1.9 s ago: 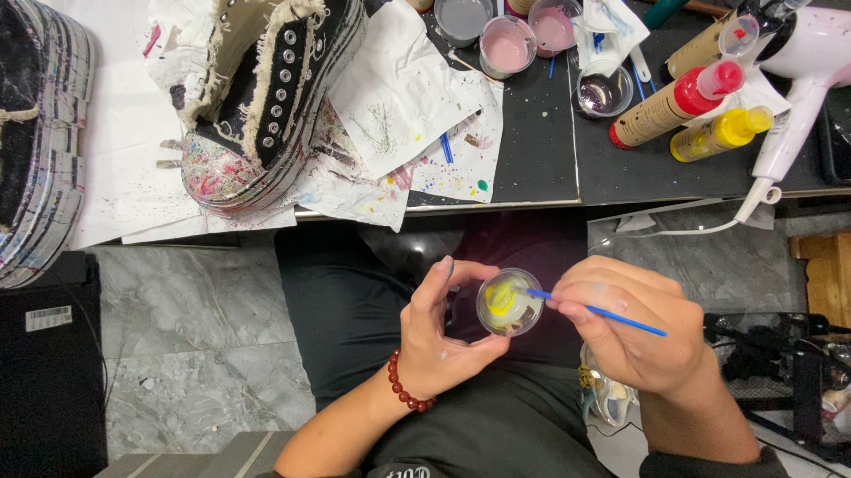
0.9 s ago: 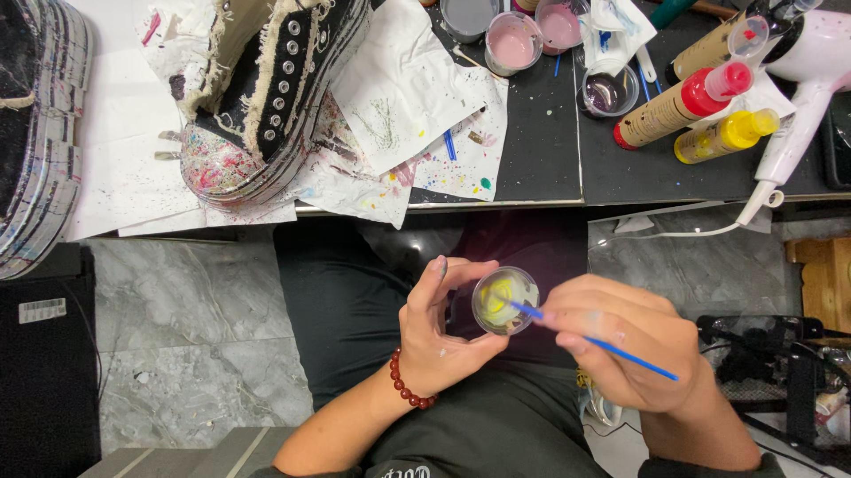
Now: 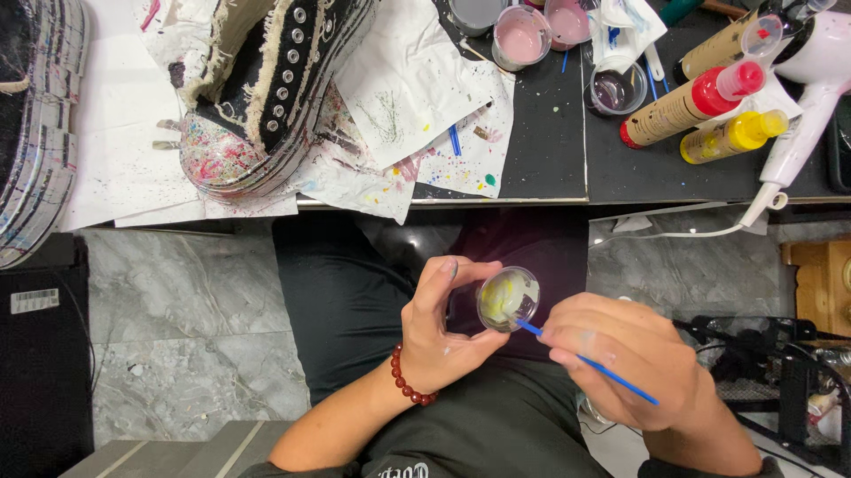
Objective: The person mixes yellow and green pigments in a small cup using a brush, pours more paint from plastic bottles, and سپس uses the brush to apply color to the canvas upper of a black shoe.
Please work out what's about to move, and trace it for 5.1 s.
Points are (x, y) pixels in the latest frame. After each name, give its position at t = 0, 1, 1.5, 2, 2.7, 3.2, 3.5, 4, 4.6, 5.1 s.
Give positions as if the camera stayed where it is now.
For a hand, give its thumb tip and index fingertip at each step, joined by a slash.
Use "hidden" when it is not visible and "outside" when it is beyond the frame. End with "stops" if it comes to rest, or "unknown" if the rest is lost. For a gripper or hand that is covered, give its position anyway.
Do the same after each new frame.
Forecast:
small clear cup of yellow-green paint: (508, 299) (503, 297) (500, 295) (498, 296) (498, 297) (496, 296) (496, 295) (491, 309) (495, 319) (491, 317)
blue-handled paintbrush: (582, 360) (589, 337) (598, 320) (598, 326) (575, 343) (589, 330) (570, 320) (591, 322) (577, 340) (585, 339)
left hand: (506, 323)/(453, 259) (503, 316)/(455, 262) (504, 315)/(454, 264) (501, 321)/(442, 252) (496, 331)/(443, 245) (500, 317)/(445, 251) (500, 318)/(442, 257) (491, 346)/(463, 270) (478, 352)/(483, 285) (471, 346)/(485, 284)
right hand: (557, 336)/(561, 326) (556, 318)/(563, 315) (564, 309)/(568, 310) (561, 319)/(565, 318) (549, 328)/(555, 325) (552, 317)/(552, 319) (555, 305)/(553, 308) (557, 319)/(556, 317) (536, 337)/(542, 331) (543, 337)/(549, 328)

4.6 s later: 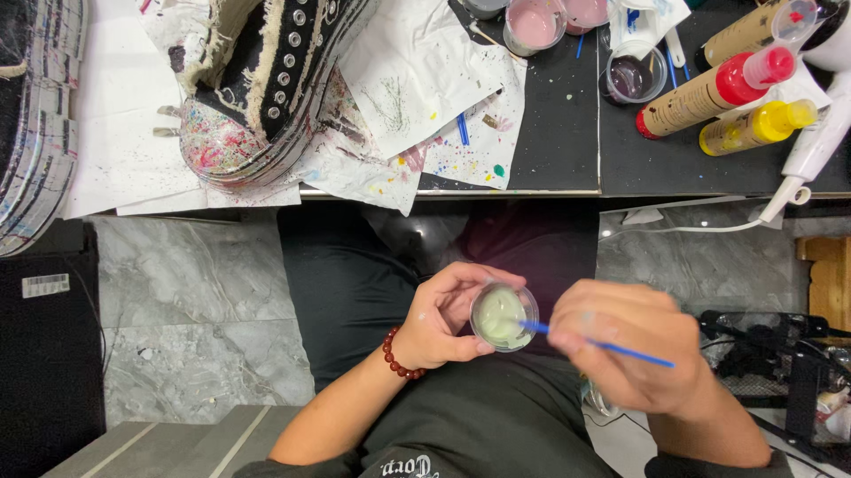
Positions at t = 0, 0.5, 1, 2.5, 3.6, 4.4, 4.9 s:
blue-handled paintbrush: (589, 343) (598, 342) (588, 360) (575, 354) (593, 325) (591, 335) (569, 344)
left hand: (486, 349)/(492, 281) (479, 343)/(495, 280) (474, 337)/(490, 272) (470, 331)/(485, 270) (477, 335)/(480, 278) (478, 332)/(469, 282) (480, 328)/(471, 280)
right hand: (547, 338)/(553, 333) (554, 338)/(560, 330) (554, 342)/(562, 336) (545, 342)/(556, 335) (561, 326)/(564, 324) (550, 321)/(558, 319) (544, 326)/(554, 326)

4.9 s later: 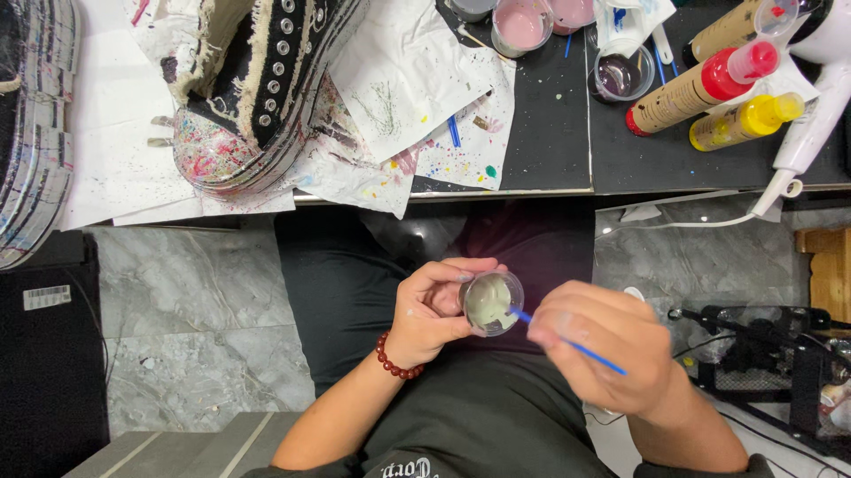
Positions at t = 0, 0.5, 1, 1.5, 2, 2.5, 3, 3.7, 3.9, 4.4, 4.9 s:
small clear cup of yellow-green paint: (491, 303) (490, 297) (487, 299) (486, 302) (490, 296) (527, 263) (580, 159) (571, 132) (568, 140) stops
blue-handled paintbrush: (564, 340) (590, 327) (591, 327) (579, 364) (593, 331) (667, 256) (700, 145) (656, 128) (651, 135) stops
left hand: (477, 326)/(467, 278) (478, 322)/(470, 276) (475, 325)/(465, 278) (484, 323)/(472, 271) (493, 314)/(477, 272) (522, 286)/(514, 236) (571, 187)/(580, 81) (566, 172)/(564, 62) (565, 192)/(559, 75) (493, 203)/(484, 178) (491, 233)/(489, 215)
right hand: (540, 323)/(549, 322) (557, 313)/(551, 310) (570, 327)/(567, 323) (556, 341)/(559, 337) (555, 324)/(560, 320) (636, 249)/(619, 249) (653, 141)/(642, 132) (636, 151)/(632, 119) (646, 188)/(646, 160) outside outside

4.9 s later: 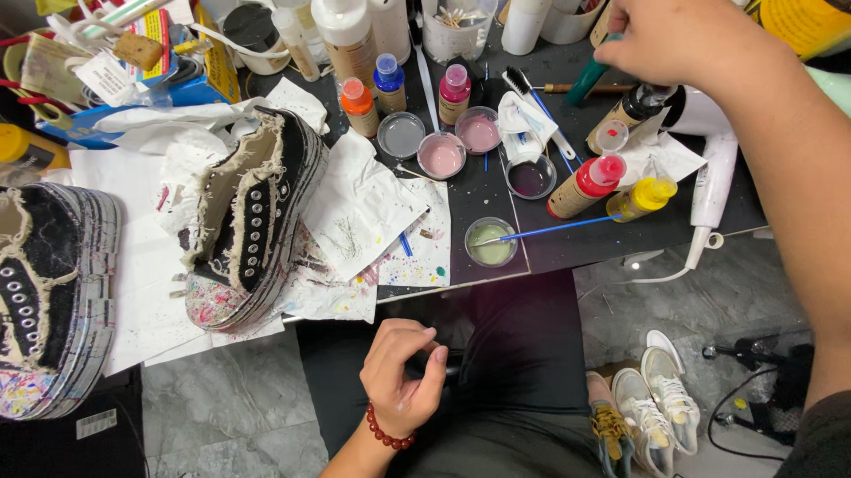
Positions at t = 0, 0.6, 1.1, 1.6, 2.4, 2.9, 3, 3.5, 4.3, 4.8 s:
green paint bottle: (592, 72) (502, 349) (512, 361) (495, 369) (393, 337) (411, 336) (414, 339) (446, 272) (472, 279) (475, 282)
yellow paint bottle: (640, 199) (640, 199) (640, 199) (640, 199) (622, 230) (645, 253) (646, 250) (657, 263) (594, 279) (599, 283)
left hand: (440, 344)/(431, 331) (511, 373)/(495, 350) (512, 397)/(506, 389) (495, 414)/(476, 388) (423, 357)/(408, 335) (436, 347)/(417, 326) (437, 349)/(417, 325) (434, 293)/(442, 267) (459, 267)/(468, 266) (458, 268)/(476, 268)
right hand: (596, 53)/(616, 27) (500, 374)/(480, 340) (523, 372)/(489, 353) (570, 348)/(536, 334) (645, 221)/(657, 209) (705, 228)/(665, 236) (708, 224)/(667, 233) (621, 260)/(669, 230) (591, 272)/(600, 258) (598, 273)/(608, 261)

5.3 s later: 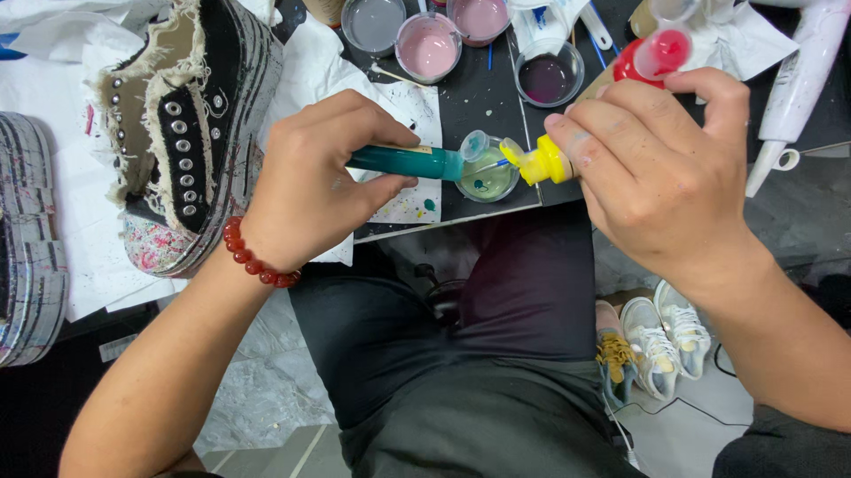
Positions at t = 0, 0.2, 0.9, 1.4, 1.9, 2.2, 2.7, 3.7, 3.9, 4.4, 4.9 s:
green paint bottle: (406, 161) (389, 154) (386, 151) (387, 147) (441, 163) (481, 156) (479, 151) (474, 141) (444, 135) (436, 96) outside
yellow paint bottle: (556, 157) (541, 147) (514, 151) (552, 149) (600, 163) (671, 170) (669, 190) (699, 185) (695, 168) (726, 115) (735, 100)
left hand: (409, 180)/(410, 148) (392, 174)/(384, 136) (390, 168)/(375, 132) (401, 170)/(373, 131) (459, 189)/(439, 131) (448, 158)/(461, 148) (484, 152)/(469, 152) (457, 158)/(481, 123) (459, 173)/(453, 102) (463, 108)/(439, 5) outside
right hand: (577, 131)/(557, 117) (559, 131)/(543, 117) (537, 142)/(515, 128) (565, 167)/(560, 123) (559, 189)/(625, 104) (617, 186)/(675, 146) (621, 202)/(681, 170) (646, 199)/(737, 150) (645, 186)/(740, 121) (672, 124)/(784, 61) (678, 117)/(789, 58)

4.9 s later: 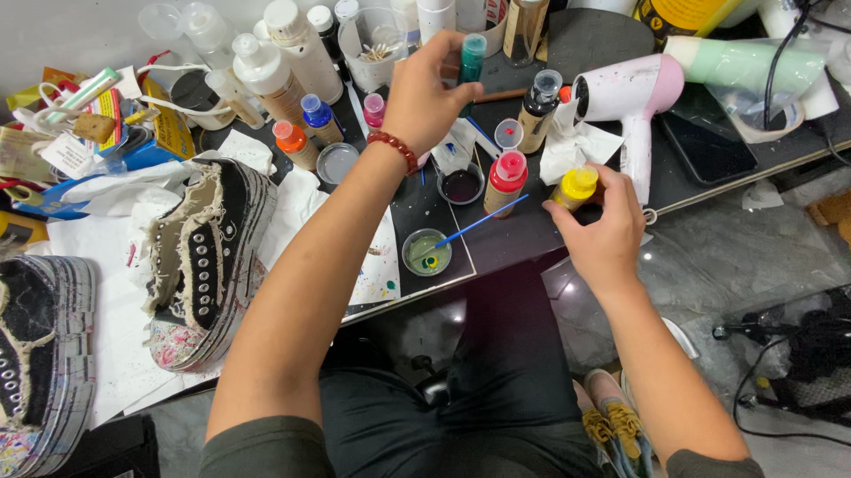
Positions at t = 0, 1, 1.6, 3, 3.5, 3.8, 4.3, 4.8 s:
small clear cup of yellow-green paint: (427, 252) (424, 249) (439, 337) (439, 401) stops
blue-handled paintbrush: (475, 224) (482, 238) (493, 317) (458, 408) (449, 428) (452, 410) (453, 412) (450, 424)
green paint bottle: (469, 69) (490, 111) stops
left hand: (479, 84)/(470, 38) (437, 279)/(395, 204) (444, 359)/(391, 302) (442, 427)/(373, 373) (443, 424)/(371, 374) (442, 421)/(371, 373) stops
right hand: (547, 204)/(592, 162) (479, 235)/(479, 228) (484, 313)/(486, 303) (453, 405)/(443, 397) (453, 413)/(440, 405) (452, 408)/(437, 402) (453, 402)/(441, 395) (453, 412)/(438, 405)

